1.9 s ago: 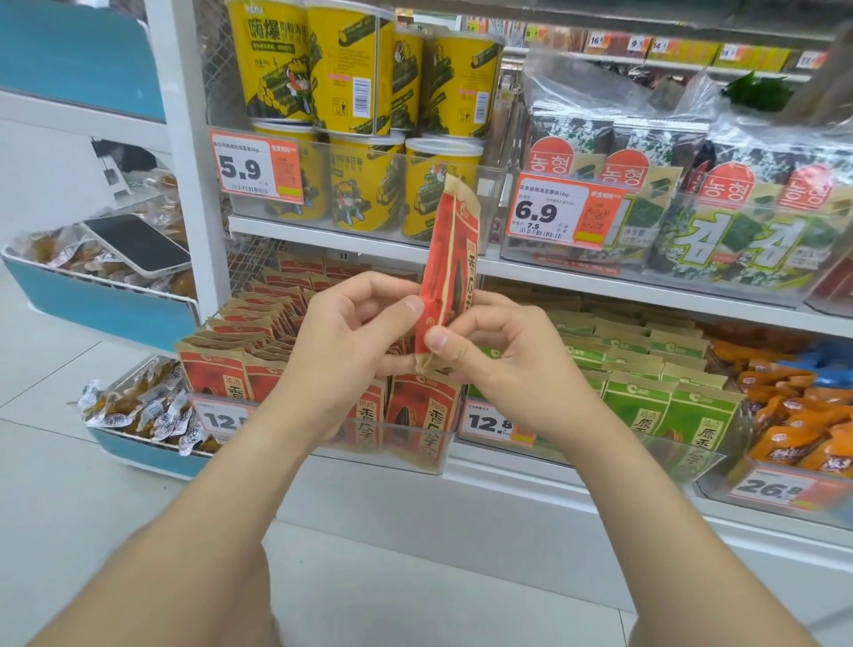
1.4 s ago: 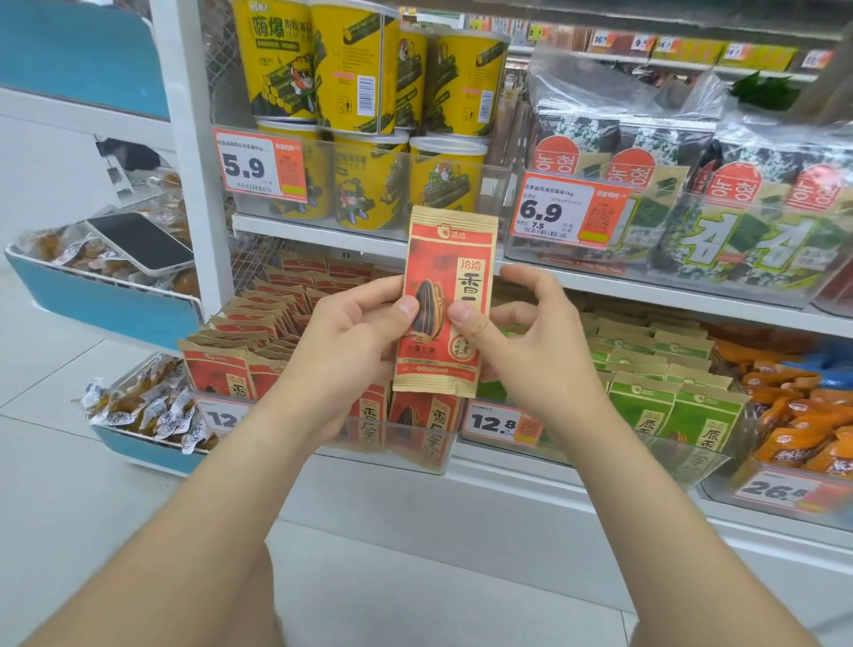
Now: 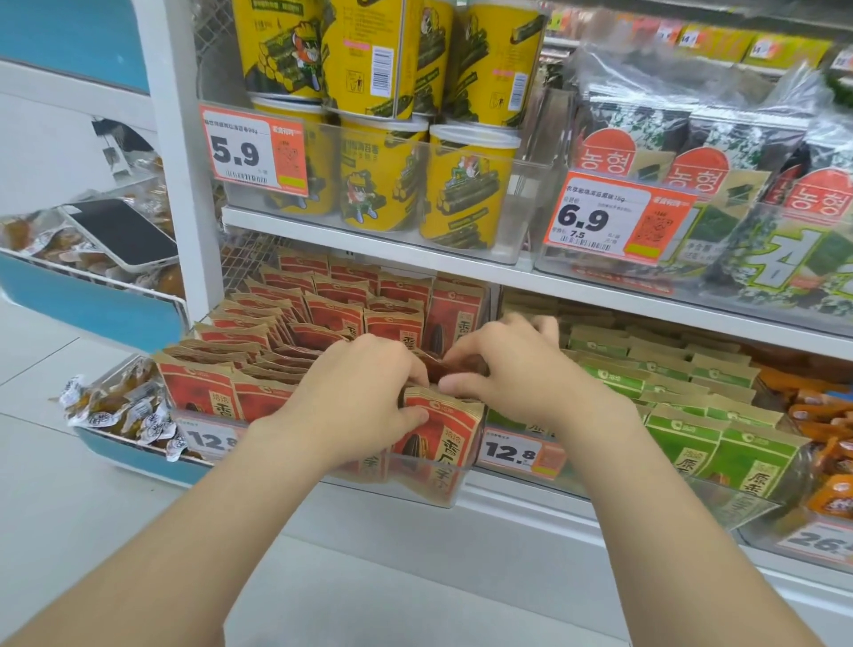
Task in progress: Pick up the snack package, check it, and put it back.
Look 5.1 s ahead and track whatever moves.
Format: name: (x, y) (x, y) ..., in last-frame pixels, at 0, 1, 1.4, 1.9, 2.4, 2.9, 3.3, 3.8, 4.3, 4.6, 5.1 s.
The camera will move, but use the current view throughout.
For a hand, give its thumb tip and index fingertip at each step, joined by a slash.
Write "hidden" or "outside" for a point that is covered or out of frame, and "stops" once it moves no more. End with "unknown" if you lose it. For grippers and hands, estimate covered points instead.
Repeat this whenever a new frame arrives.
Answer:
red sunflower seed packet: (456, 315) (456, 315) (440, 312) (439, 332) (457, 322) (495, 349) (495, 369) (479, 351) (485, 353) (474, 350) (477, 377)
left hand: (437, 404)/(432, 389) (441, 426)/(440, 328) (456, 435)/(423, 364) (439, 413)/(419, 353) (424, 314)/(415, 272) (460, 299)/(454, 269) (504, 298)/(500, 324) (468, 275)/(488, 306) (478, 289)/(503, 314) (460, 290)/(482, 311) (496, 289)/(482, 333)
right hand: (437, 377)/(441, 360) (453, 349)/(459, 383) (455, 319)/(455, 327) (472, 333)/(453, 328) (506, 311)/(504, 302) (554, 287)/(527, 288) (517, 283)/(508, 305) (481, 300)/(487, 290) (509, 302)/(492, 311) (492, 309)/(484, 335) (485, 324)/(494, 358)

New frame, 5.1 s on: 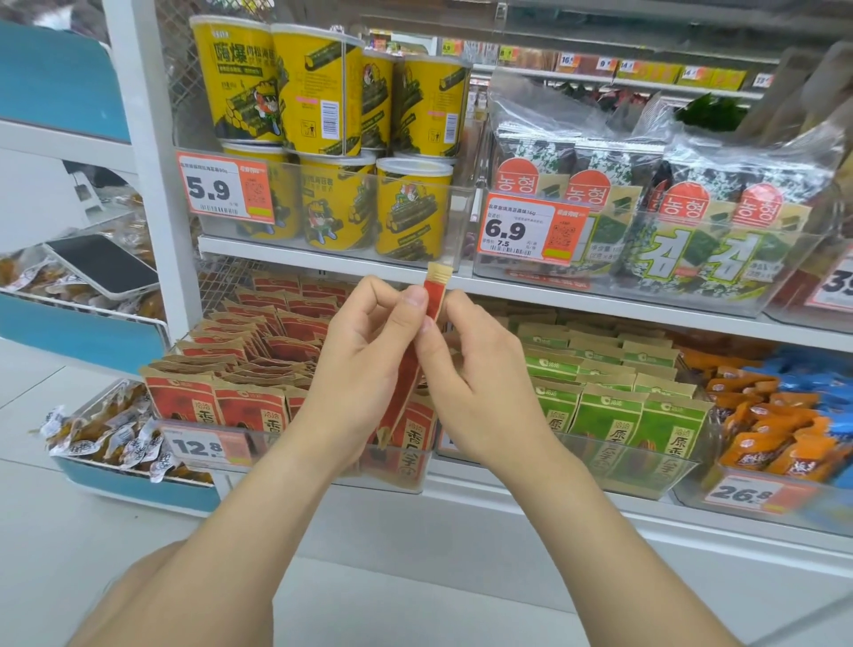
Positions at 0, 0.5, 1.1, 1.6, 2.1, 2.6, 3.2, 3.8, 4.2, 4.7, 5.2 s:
red sunflower seed packet: (411, 358) (416, 361) (434, 289) (439, 275) (430, 267) (418, 261) (421, 259) (421, 299) (410, 346) (411, 388) (401, 357)
left hand: (424, 289)/(416, 325) (411, 296)/(423, 315) (413, 304)/(427, 306) (413, 320)/(418, 314) (420, 323)/(402, 342) (408, 340)/(421, 353) (400, 345)/(409, 351) (402, 322)/(425, 288) (400, 326)/(398, 291) (410, 330)/(384, 277) (393, 289)/(387, 293)
right hand: (421, 319)/(429, 345) (430, 313)/(443, 335) (433, 304)/(441, 334) (441, 320)/(438, 343) (441, 312)/(437, 343) (439, 299)/(426, 326) (444, 301)/(439, 331) (383, 370)/(427, 363) (436, 319)/(434, 304) (427, 339)/(428, 347) (407, 288)/(408, 298)

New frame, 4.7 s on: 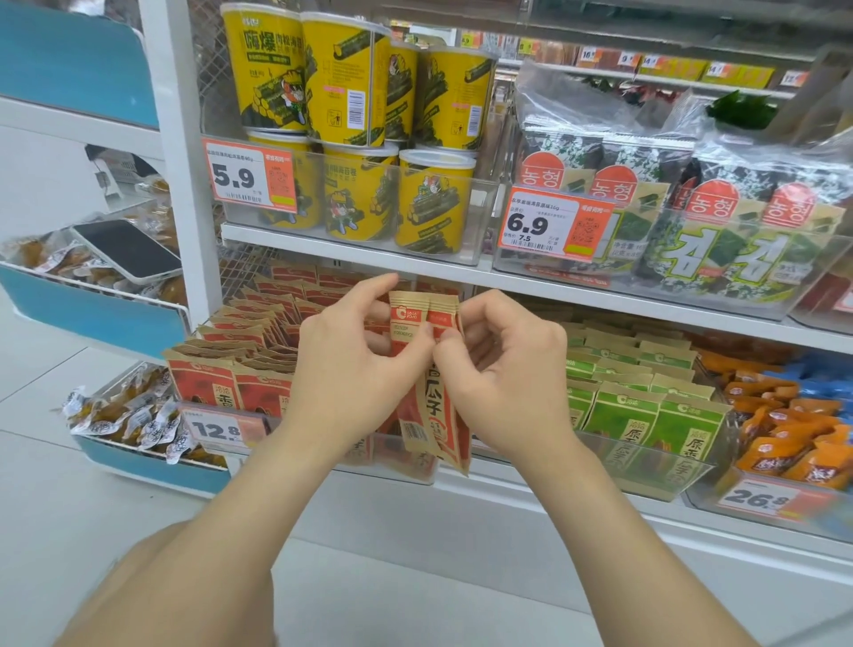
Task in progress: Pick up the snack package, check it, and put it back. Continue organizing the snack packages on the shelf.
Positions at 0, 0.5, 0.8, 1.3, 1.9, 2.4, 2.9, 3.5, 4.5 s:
red sunflower seed packet: (431, 379) (421, 348) (411, 324) (452, 335) (447, 347) (438, 355) (438, 326) (456, 318) (425, 355)
left hand: (431, 322)/(406, 268) (415, 280)/(408, 285) (410, 302)/(411, 263) (443, 296)/(443, 290) (448, 272)/(462, 301) (434, 274)/(449, 287) (428, 285)/(437, 284) (439, 298)/(437, 317) (418, 325)/(416, 346)
right hand: (449, 331)/(449, 338) (430, 279)/(430, 290) (446, 264)/(439, 282) (487, 279)/(472, 281) (467, 283)/(466, 298) (445, 299)/(450, 310) (435, 290)/(436, 304) (457, 285)/(456, 314) (424, 345)/(423, 381)

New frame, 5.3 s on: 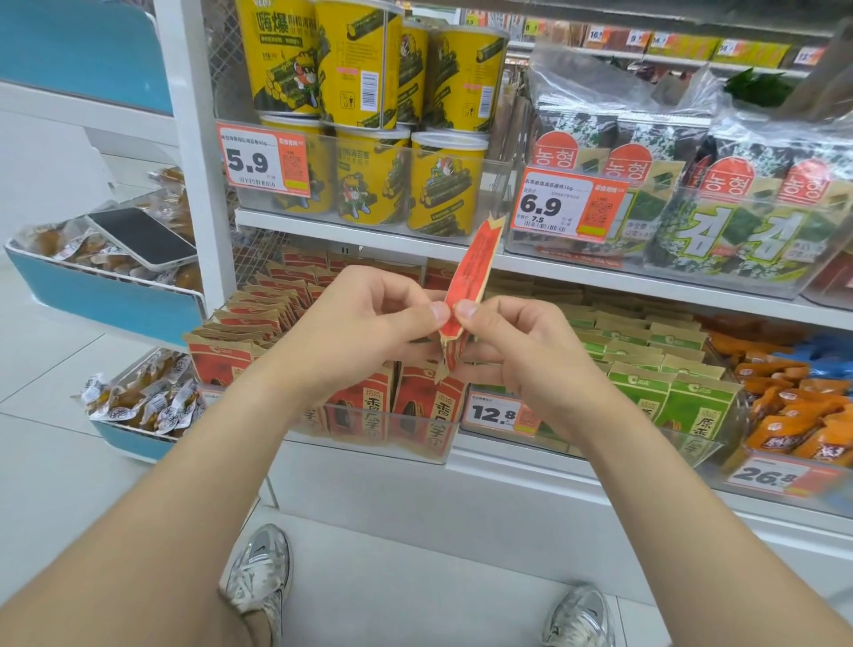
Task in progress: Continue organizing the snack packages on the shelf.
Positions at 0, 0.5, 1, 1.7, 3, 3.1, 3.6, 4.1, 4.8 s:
red sunflower seed packet: (468, 289) (465, 284) (456, 288) (468, 295) (426, 334) (427, 336) hidden hidden hidden
red sunflower seed packet: hidden hidden hidden hidden (436, 290) (436, 290) (427, 329) (421, 322) (429, 297)
left hand: (443, 315)/(436, 345) (432, 312)/(432, 334) (450, 317)/(468, 308) (433, 289)/(457, 282) (414, 366)/(400, 374) (412, 361)/(397, 373) (416, 372)/(410, 332) (414, 390)/(392, 339) (407, 296)/(398, 250)
right hand: (460, 313)/(460, 344) (453, 332)/(460, 340) (421, 354)/(479, 345) (467, 296)/(505, 260) (446, 325)/(437, 324) (451, 325)/(435, 321) (431, 333)/(422, 337) (436, 307)/(449, 333) (459, 278)/(443, 260)

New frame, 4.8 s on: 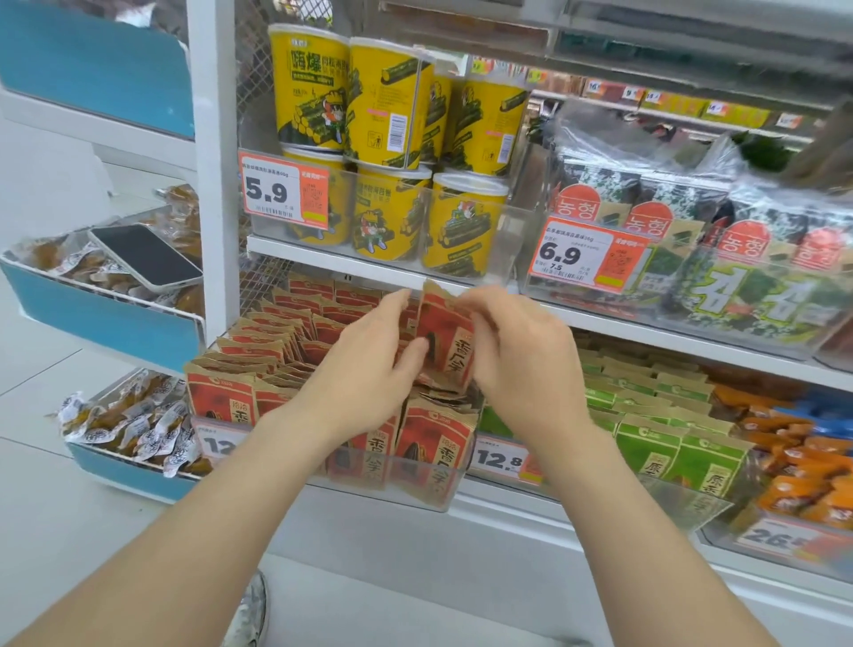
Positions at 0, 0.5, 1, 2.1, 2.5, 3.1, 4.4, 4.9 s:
red sunflower seed packet: (446, 339) (465, 330) (464, 363) (477, 379) (450, 341) (479, 311) (490, 281) (459, 313)
left hand: (424, 337)/(416, 289) (446, 290)/(453, 274) (468, 290)/(495, 295) (465, 320)/(486, 314) (436, 289)/(462, 292) (466, 310)/(501, 304) (480, 349)/(504, 295) (438, 288)/(468, 274)
right hand: (479, 322)/(464, 303) (503, 293)/(500, 283) (484, 296)/(478, 295) (486, 342)/(479, 339) (453, 356)/(458, 341) (498, 319)/(487, 329) (493, 326)/(486, 354) (454, 362)/(480, 341)

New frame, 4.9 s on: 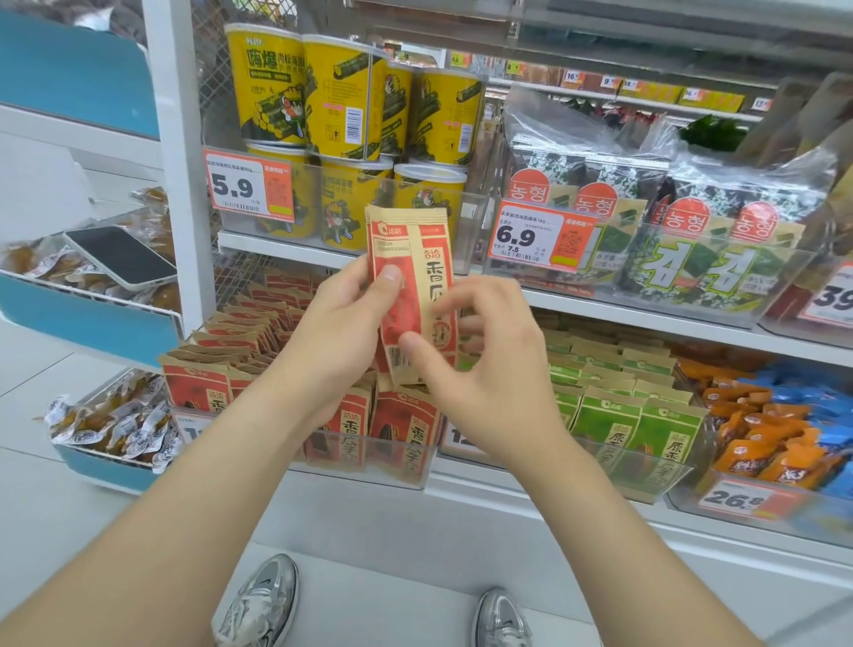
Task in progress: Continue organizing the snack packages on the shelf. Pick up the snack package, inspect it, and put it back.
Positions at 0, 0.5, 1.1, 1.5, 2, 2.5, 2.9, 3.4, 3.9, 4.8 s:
red sunflower seed packet: (412, 293) (458, 318) (423, 370) (426, 382) (426, 377) (423, 364) (433, 361) (441, 329) (430, 266) (438, 264)
left hand: (392, 271)/(421, 257) (449, 329)/(465, 306) (447, 315)/(452, 323) (448, 336)/(441, 342) (427, 306)/(444, 303) (447, 293)/(434, 282) (430, 294)/(426, 320) (432, 285)/(429, 303) (432, 293)/(422, 275) (431, 326)/(438, 344)
right hand: (407, 340)/(431, 318) (493, 283)/(487, 287) (447, 339)/(446, 359) (468, 333)/(466, 375) (457, 299)/(440, 352) (450, 321)/(433, 313) (452, 322)/(439, 316) (442, 316)/(443, 327) (449, 311)/(452, 307) (460, 310)/(447, 317)

